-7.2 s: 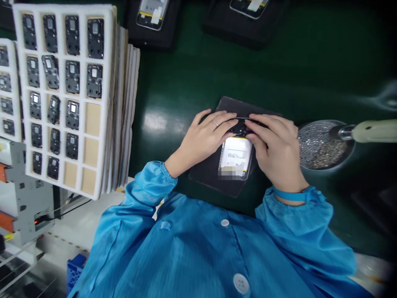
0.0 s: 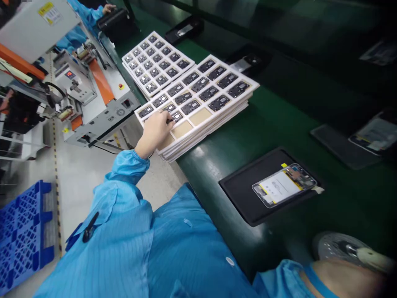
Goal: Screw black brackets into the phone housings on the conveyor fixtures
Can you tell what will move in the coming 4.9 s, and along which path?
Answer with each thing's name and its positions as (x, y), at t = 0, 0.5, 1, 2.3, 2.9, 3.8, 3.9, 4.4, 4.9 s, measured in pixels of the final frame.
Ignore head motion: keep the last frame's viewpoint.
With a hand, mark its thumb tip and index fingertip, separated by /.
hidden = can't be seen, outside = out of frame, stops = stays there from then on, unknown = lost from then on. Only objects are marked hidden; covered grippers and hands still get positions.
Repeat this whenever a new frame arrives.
black bracket: (176, 118) (185, 112) hidden (295, 195) (295, 194) stops
left hand: (171, 122)/(172, 120) (176, 112)/(180, 110) (275, 170)/(289, 163) (278, 212)/(285, 198) (277, 211)/(286, 197) (277, 212)/(286, 198) (278, 213)/(286, 198) (279, 213)/(286, 199) (278, 216)/(289, 199)

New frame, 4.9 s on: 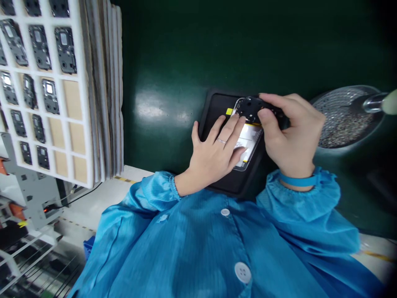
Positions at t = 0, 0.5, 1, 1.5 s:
left hand: (245, 150)/(246, 121) (252, 153)/(244, 121) (257, 158)/(248, 122) (255, 137)/(245, 106)

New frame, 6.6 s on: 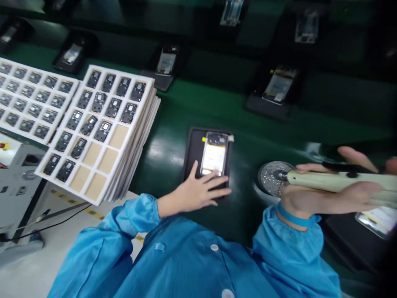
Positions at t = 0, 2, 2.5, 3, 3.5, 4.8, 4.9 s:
black fixture with phone housing: (211, 159) (199, 91) (199, 91) (199, 91) (199, 91) hidden hidden
black bracket: (78, 147) (85, 156) (74, 159) (157, 173) (230, 165) (227, 166) (227, 164)
left hand: (214, 201)/(230, 192) (85, 163)/(84, 156) (77, 156)/(79, 155) (146, 159)/(150, 161) (216, 164)/(216, 156) (218, 185)/(221, 171) (219, 185)/(221, 171)

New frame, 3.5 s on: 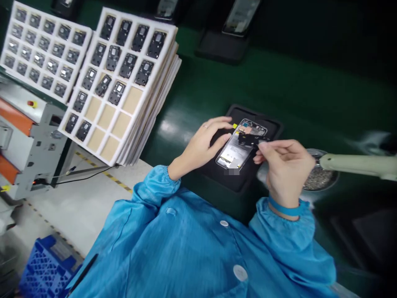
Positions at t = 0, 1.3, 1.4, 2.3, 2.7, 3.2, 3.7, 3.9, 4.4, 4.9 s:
left hand: (232, 138)/(234, 129) (229, 162)/(236, 149) (230, 163)/(236, 149) (229, 163)/(234, 150) (228, 164)/(233, 150) (224, 164)/(230, 149) (232, 166)/(232, 146) (236, 165)/(234, 145) stops
right hand: (259, 144)/(266, 147) (247, 146)/(253, 141) (248, 145)/(254, 140) (244, 146)/(251, 143) (244, 146)/(251, 143) (242, 147)/(250, 142) (245, 147)/(253, 141) stops

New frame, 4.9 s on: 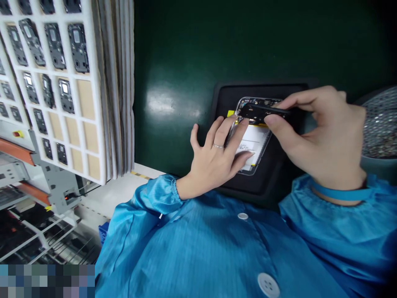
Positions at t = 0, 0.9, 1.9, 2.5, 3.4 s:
black bracket: (261, 113) (261, 111) (246, 113) (252, 112) (254, 110)
left hand: (251, 153)/(246, 122) (265, 170)/(253, 121) (235, 136)/(235, 114) (235, 122)/(242, 106) (237, 118)/(247, 105)
right hand: (266, 119)/(275, 110) (267, 116)/(276, 106) (258, 117)/(261, 106) (258, 126)/(264, 101) (266, 125)/(259, 109)

